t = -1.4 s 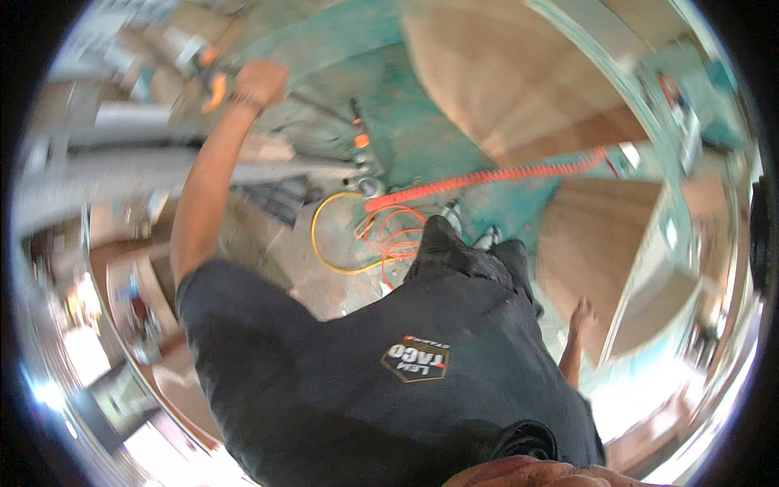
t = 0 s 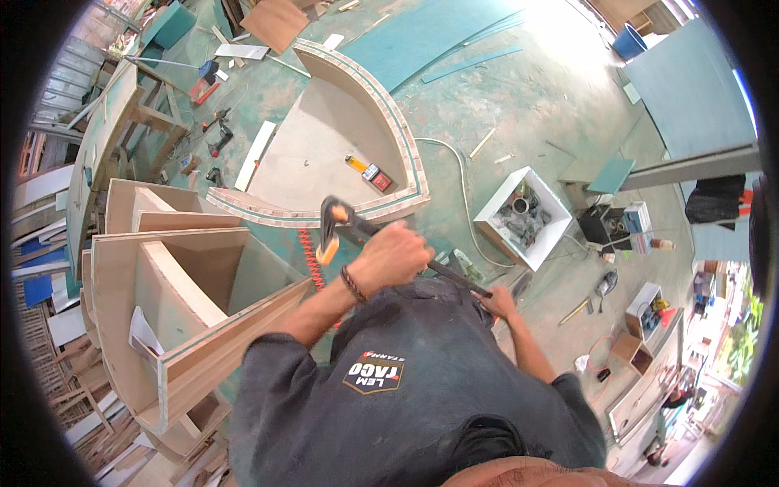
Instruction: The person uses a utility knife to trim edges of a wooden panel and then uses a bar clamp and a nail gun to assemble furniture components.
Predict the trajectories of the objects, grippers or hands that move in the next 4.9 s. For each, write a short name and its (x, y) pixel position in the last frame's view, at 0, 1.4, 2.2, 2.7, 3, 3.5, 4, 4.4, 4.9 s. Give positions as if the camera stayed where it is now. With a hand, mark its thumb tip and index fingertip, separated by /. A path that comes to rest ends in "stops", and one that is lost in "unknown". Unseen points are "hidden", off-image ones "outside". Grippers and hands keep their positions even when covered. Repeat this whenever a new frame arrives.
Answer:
long black bar clamp with orange pads: (424, 259) (481, 68) (337, 3) (249, 43) (210, 86) (208, 113) (222, 60) (204, 85) (242, 118)
right hand: (476, 296)/(481, 296) (524, 87)/(533, 92) outside (268, 23)/(274, 18) (215, 57)/(219, 54) (185, 84)/(182, 83) (183, 97)/(179, 100) (170, 130)/(164, 144) (204, 155)/(206, 167)

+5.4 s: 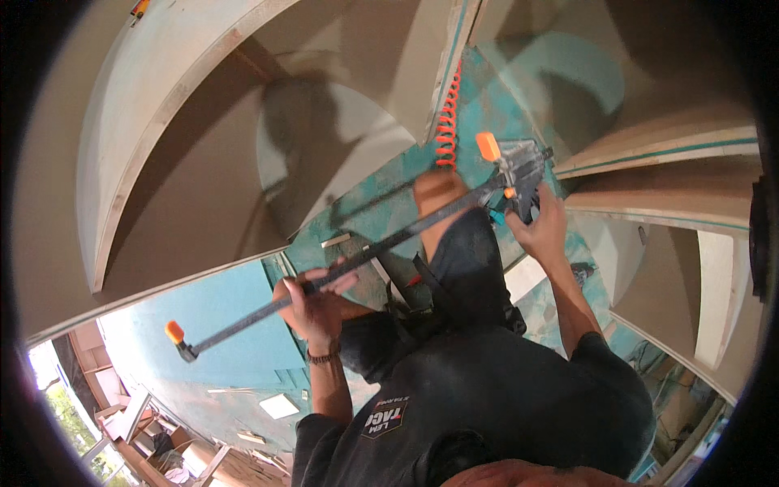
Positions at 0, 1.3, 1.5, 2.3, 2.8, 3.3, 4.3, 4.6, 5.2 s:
long black bar clamp with orange pads: (363, 257) (352, 246) (329, 207) (248, 181) (275, 172) (274, 168) (280, 164) (276, 166) (265, 186)
left hand: (282, 285)/(312, 268) (293, 275)/(315, 250) (291, 234)/(318, 207) (219, 203)/(256, 174) (202, 211)/(234, 178) (207, 206)/(240, 170) (214, 202)/(244, 170) (211, 203)/(242, 168) (234, 199)/(270, 172)
right hand: (510, 215)/(530, 199) (538, 199)/(565, 170) (560, 146)/(589, 119) (571, 109)/(589, 74) (584, 104)/(606, 68) (566, 93)/(593, 65) outside outside outside

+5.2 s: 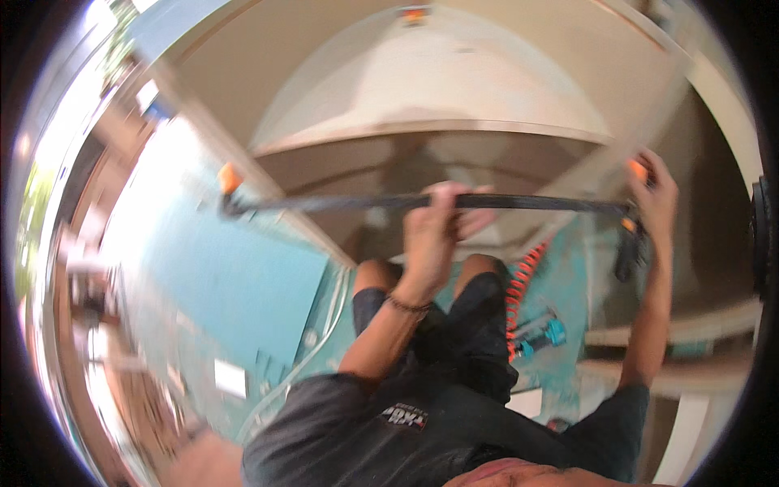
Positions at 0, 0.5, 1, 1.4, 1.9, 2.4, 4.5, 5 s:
long black bar clamp with orange pads: (438, 201) (461, 201) (484, 200) (485, 197) (467, 200) (474, 196) (506, 192) (498, 189)
left hand: (441, 188)/(465, 193) (424, 189)/(451, 188) (425, 188)/(453, 185) (431, 185)/(459, 183) (443, 195)/(466, 180) (512, 169)/(523, 201) (517, 201)/(497, 188) (509, 200)/(496, 185)
right hand: (631, 168)/(639, 149) (625, 167)/(627, 150) (626, 166)/(629, 153) (630, 165)/(632, 155) (629, 167)/(631, 159) (626, 166)/(628, 159) (641, 261)/(657, 222) (606, 244)/(641, 218)

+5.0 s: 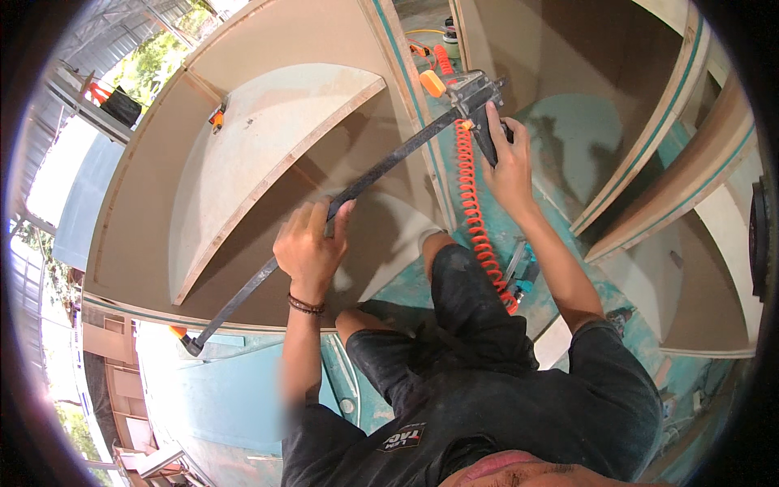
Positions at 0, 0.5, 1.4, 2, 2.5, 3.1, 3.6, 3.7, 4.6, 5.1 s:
long black bar clamp with orange pads: (335, 203) (334, 210) (335, 210) (313, 236) (314, 239) (317, 237) (354, 214) (343, 223) (324, 227) (307, 244)
left hand: (347, 205)/(327, 203) (351, 207)/(333, 199) (349, 208)/(332, 203) (359, 208)/(341, 202) (361, 204)/(344, 202) (360, 207)/(338, 199) (202, 294)/(165, 312) (192, 310)/(163, 326) (183, 336)/(190, 335) (186, 341)/(191, 337)
right hand: (488, 155)/(490, 107) (474, 156)/(490, 110) (463, 130)/(489, 88) (470, 128)/(492, 93) (466, 120)/(485, 84) (469, 121)/(485, 80) (468, 121)/(489, 76) stops

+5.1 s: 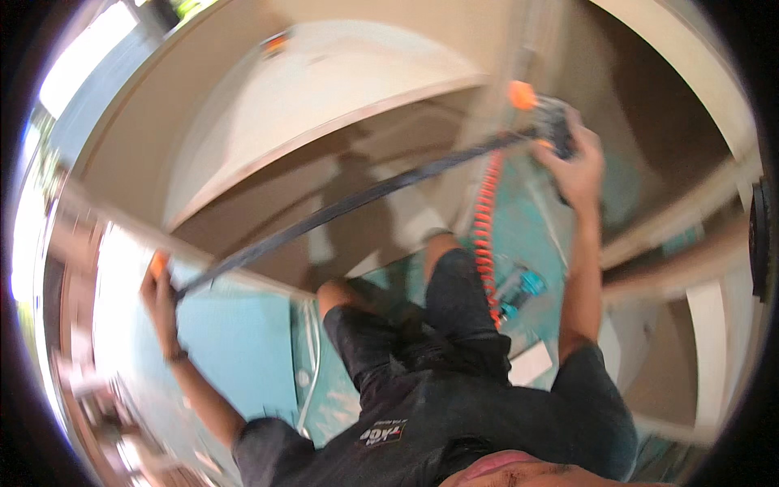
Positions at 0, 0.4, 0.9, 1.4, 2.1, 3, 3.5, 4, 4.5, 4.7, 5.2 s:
long black bar clamp with orange pads: (357, 201) (323, 213) (326, 205) (319, 204) (373, 162) (368, 155) (357, 156) (352, 158) (329, 161) (324, 162) (326, 154)
left hand: (165, 261)/(172, 258) (172, 253)/(174, 240) (157, 273)/(156, 247) (145, 254)/(155, 243) (141, 236)/(144, 226) (139, 235)/(142, 221) (140, 231)/(143, 220) (139, 232)/(143, 221) (141, 226)/(146, 216) (134, 224)/(143, 210) (160, 183)/(138, 203)
right hand: (545, 149)/(575, 114) (557, 139)/(583, 113) (558, 138)/(584, 113) (565, 141)/(587, 113) (554, 145)/(586, 107) (545, 142)/(578, 108) (544, 142)/(576, 106) (550, 141)/(582, 110) (567, 146)/(585, 112) (575, 144)/(587, 113) (583, 130)/(584, 125)

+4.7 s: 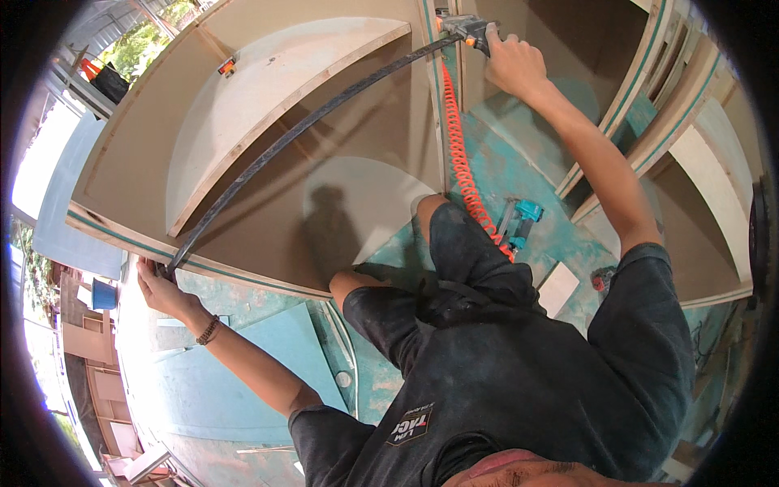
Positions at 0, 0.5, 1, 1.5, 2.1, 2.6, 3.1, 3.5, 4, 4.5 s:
left hand: (135, 266)/(141, 253) (151, 215)/(134, 246) (152, 217)/(135, 245) (152, 215)/(134, 241) (152, 215)/(132, 241) (149, 218)/(130, 243) (152, 215)/(132, 241) (150, 220)/(128, 245) (149, 222)/(129, 245) (152, 214)/(131, 239)
right hand: (495, 56)/(495, 28) (496, 42)/(496, 39) (498, 36)/(498, 32) (493, 34)/(498, 35) (493, 31)/(497, 34) (490, 32)/(495, 34) (491, 29)/(494, 33) (494, 36)/(498, 39) (492, 34)/(496, 36) (489, 28)/(495, 31)

